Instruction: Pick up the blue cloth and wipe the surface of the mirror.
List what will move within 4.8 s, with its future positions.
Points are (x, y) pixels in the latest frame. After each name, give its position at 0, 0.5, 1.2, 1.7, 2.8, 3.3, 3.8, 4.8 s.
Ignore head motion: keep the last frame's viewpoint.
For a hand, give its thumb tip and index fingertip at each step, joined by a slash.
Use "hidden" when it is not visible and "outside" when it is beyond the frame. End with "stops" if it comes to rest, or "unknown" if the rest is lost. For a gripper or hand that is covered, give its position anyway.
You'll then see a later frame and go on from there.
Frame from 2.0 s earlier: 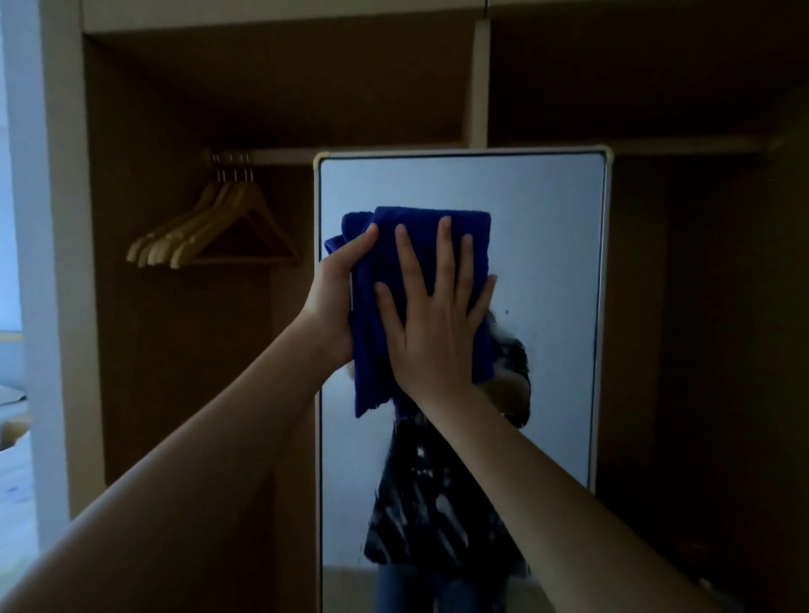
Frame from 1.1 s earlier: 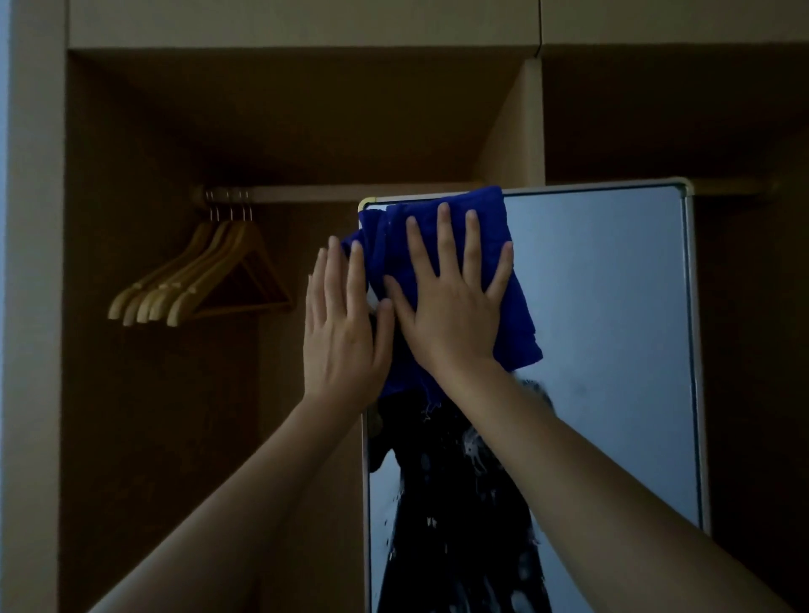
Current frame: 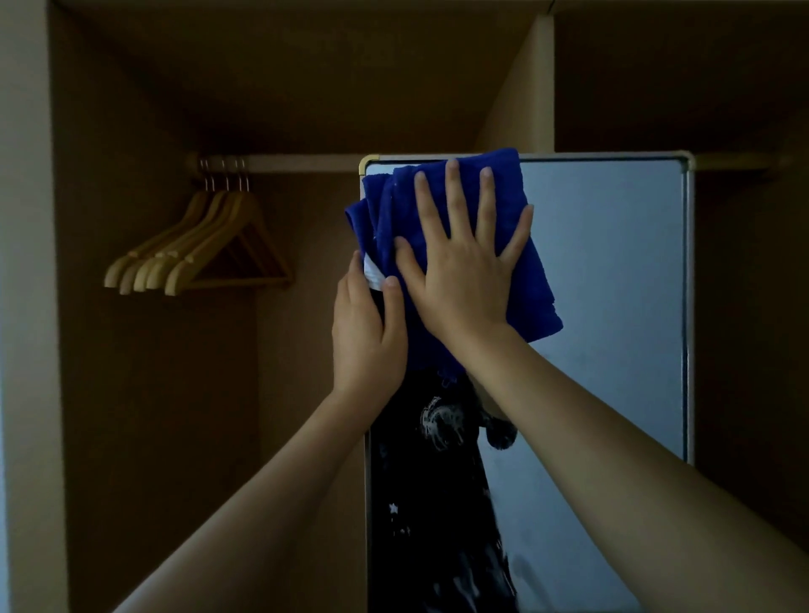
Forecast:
blue cloth: (455, 259) (451, 258) (443, 252) (522, 262) (496, 262) (640, 258) (499, 276) (648, 280)
left hand: (389, 275)/(360, 245) (390, 280)/(358, 245) (386, 265)/(373, 251) (399, 263)/(357, 248) (402, 256)/(358, 248) (408, 263)/(354, 252) (404, 257)/(355, 246) (552, 251)/(544, 202)
right hand: (402, 234)/(426, 173) (383, 234)/(391, 175) (371, 220)/(384, 159) (467, 219)/(480, 166) (437, 229)/(448, 173) (594, 205)/(616, 155) (435, 244)/(449, 185) (597, 233)/(617, 184)

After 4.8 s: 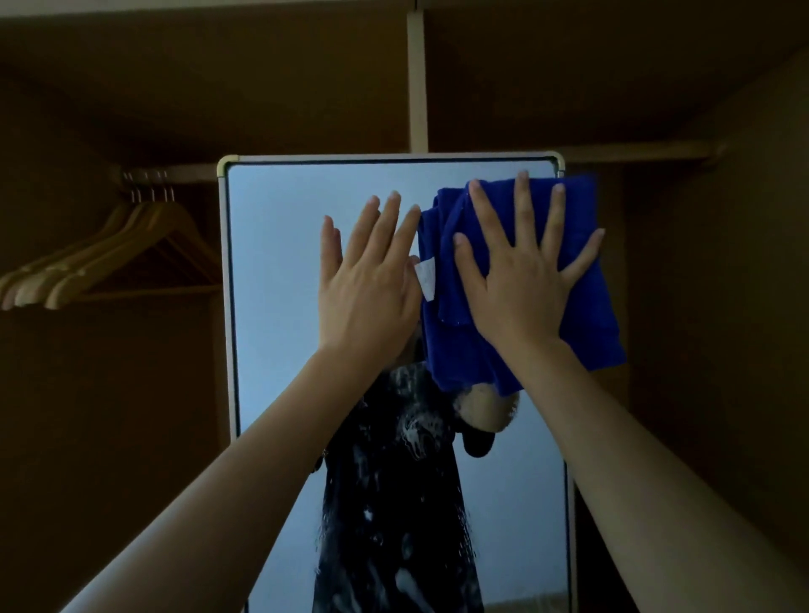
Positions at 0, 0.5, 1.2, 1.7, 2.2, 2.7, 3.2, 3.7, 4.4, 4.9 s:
blue cloth: (518, 281) (526, 329) (525, 384) (521, 486) (511, 385) (510, 495) (503, 441) (495, 481) (480, 515) (426, 472)
left hand: (409, 254)/(406, 204) (466, 307)/(467, 262) (454, 373)/(456, 321) (449, 472)/(452, 419) (435, 365)/(437, 316) (432, 472)/(432, 426) (427, 425)/(426, 372) (417, 463)/(419, 416) (259, 450)/(244, 399) (248, 430)/(231, 378)
right hand: (461, 234)/(483, 182) (468, 286)/(493, 230) (466, 341)/(488, 290) (464, 442)/(486, 389) (455, 343)/(483, 289) (453, 456)/(495, 399) (445, 398)/(484, 345) (435, 444)/(476, 388) (425, 469)/(463, 413) (371, 429)/(411, 373)

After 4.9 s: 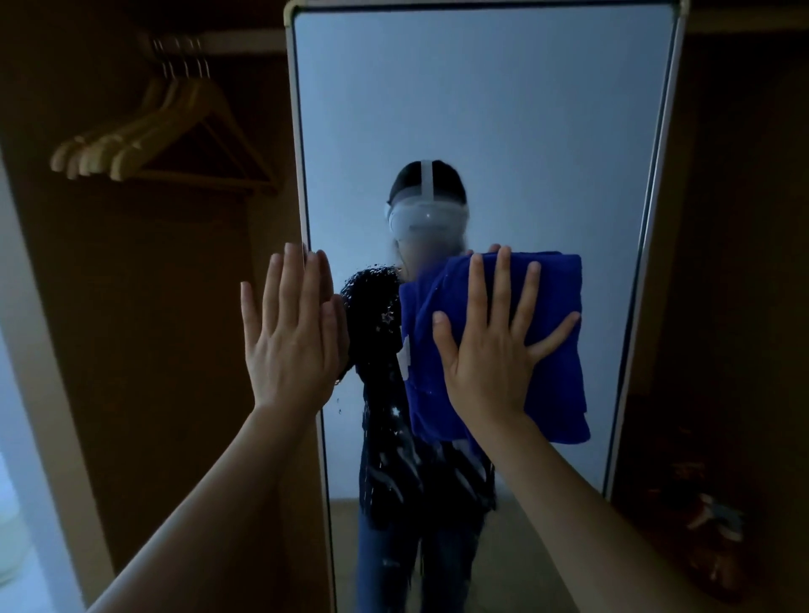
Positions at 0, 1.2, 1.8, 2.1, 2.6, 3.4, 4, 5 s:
blue cloth: (494, 348) (437, 373) (404, 303) (398, 359) (401, 295) (394, 422) (393, 391) (393, 416)
left hand: (324, 302)/(304, 253) (327, 306)/(309, 259) (330, 307)/(306, 256) (316, 299)/(326, 277) (309, 290)/(306, 263) (304, 292)/(329, 303) (302, 294)/(327, 311) (302, 311)/(323, 333)
right hand: (441, 308)/(483, 255) (379, 333)/(432, 284) (333, 267)/(385, 211) (343, 322)/(385, 271) (333, 255)/(383, 197) (332, 391)/(375, 336) (326, 366)/(375, 306) (325, 391)/(373, 331)

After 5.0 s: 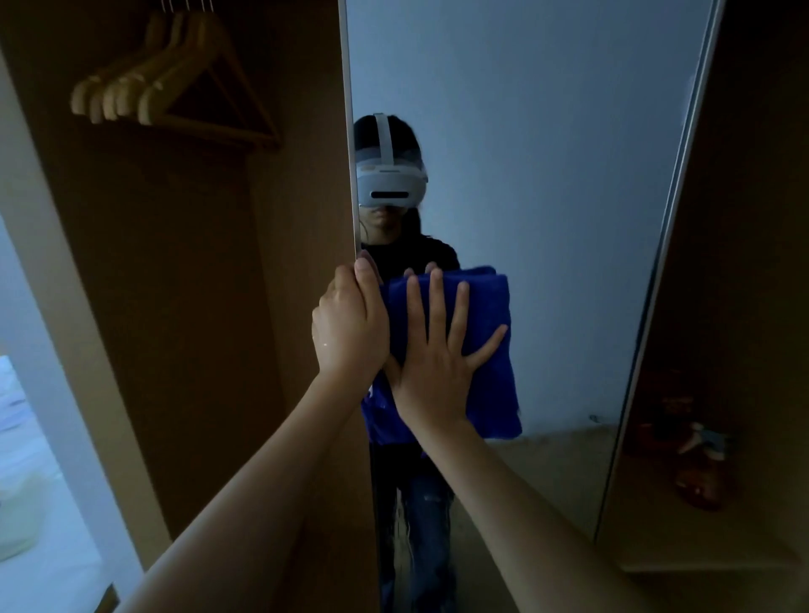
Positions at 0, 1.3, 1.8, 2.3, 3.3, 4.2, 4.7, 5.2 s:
blue cloth: (442, 356) (444, 365) (441, 364) (443, 382) (444, 436) (448, 432) (548, 431) (451, 442)
left hand: (357, 258)/(371, 281) (366, 280)/(366, 281) (337, 272)/(374, 302) (343, 277)/(374, 304) (355, 386)/(382, 401) (356, 413)/(388, 431) (364, 413)/(386, 419) (365, 407)/(389, 409)
right hand: (374, 337)/(419, 278) (380, 351)/(420, 283) (377, 339)/(419, 285) (382, 356)/(426, 302) (382, 419)/(422, 364) (390, 411)/(425, 361) (498, 401)/(535, 355) (394, 441)/(417, 387)

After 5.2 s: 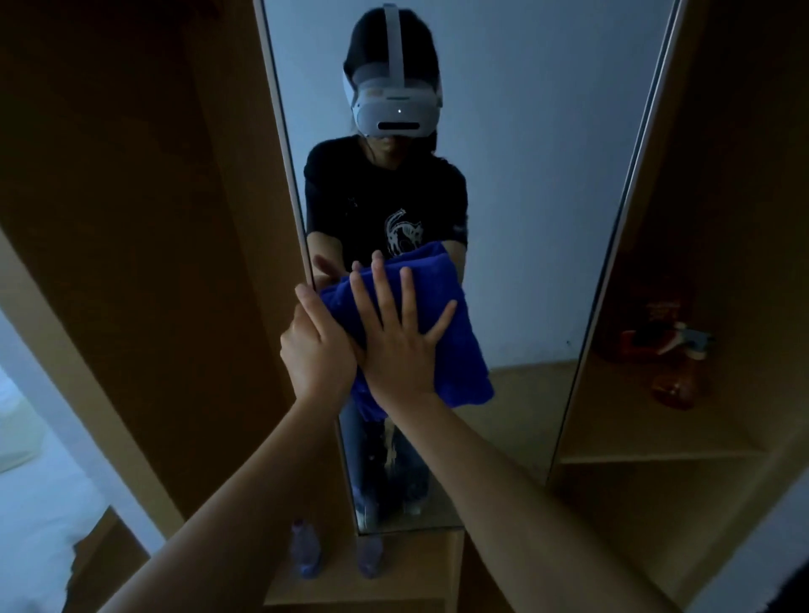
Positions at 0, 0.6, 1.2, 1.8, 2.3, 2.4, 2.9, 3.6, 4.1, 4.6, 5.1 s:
blue cloth: (404, 329) (504, 306) (551, 293) (547, 293) (545, 294) (543, 302) (526, 360) (517, 427) (514, 447) (503, 496) (499, 512)
left hand: (298, 283)/(337, 295) (356, 310)/(309, 304) (519, 319)/(511, 254) (532, 308)/(539, 253) (528, 306)/(537, 258) (527, 314)/(534, 266) (515, 367)/(519, 327) (510, 422)/(514, 388) (507, 442)/(509, 407) (494, 485)/(499, 458) (488, 500)/(496, 472)
right hand: (342, 328)/(366, 270) (443, 288)/(481, 233) (522, 268)/(546, 215) (536, 286)/(564, 236) (537, 287)/(565, 244) (535, 293)/(562, 250) (525, 349)/(545, 312) (517, 408)/(538, 376) (514, 430)/(533, 398) (502, 477)/(517, 448) (497, 494)/(512, 464)

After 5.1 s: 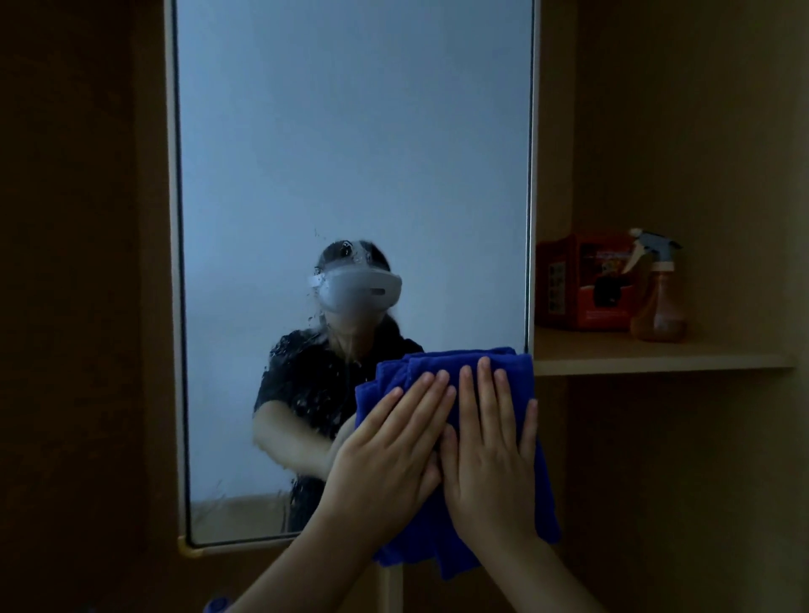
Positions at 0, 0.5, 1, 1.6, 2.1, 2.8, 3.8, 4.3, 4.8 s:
blue cloth: (455, 459) (453, 322) (455, 454) (457, 474) (449, 303) (440, 306) (433, 306) (347, 239) (348, 240)
left hand: (436, 445)/(444, 384) (436, 305)/(434, 245) (436, 442)/(436, 386) (434, 461)/(438, 402) (416, 272)/(429, 218) (225, 246)/(224, 196) (207, 256)/(198, 192) (219, 258)/(204, 196) (180, 236)/(182, 209)
right hand: (449, 417)/(467, 368) (448, 285)/(466, 234) (445, 423)/(463, 370) (444, 442)/(464, 387) (432, 263)/(453, 207) (363, 263)/(421, 196) (360, 257)/(421, 195) (256, 190)/(319, 121) (260, 191)/(318, 122)

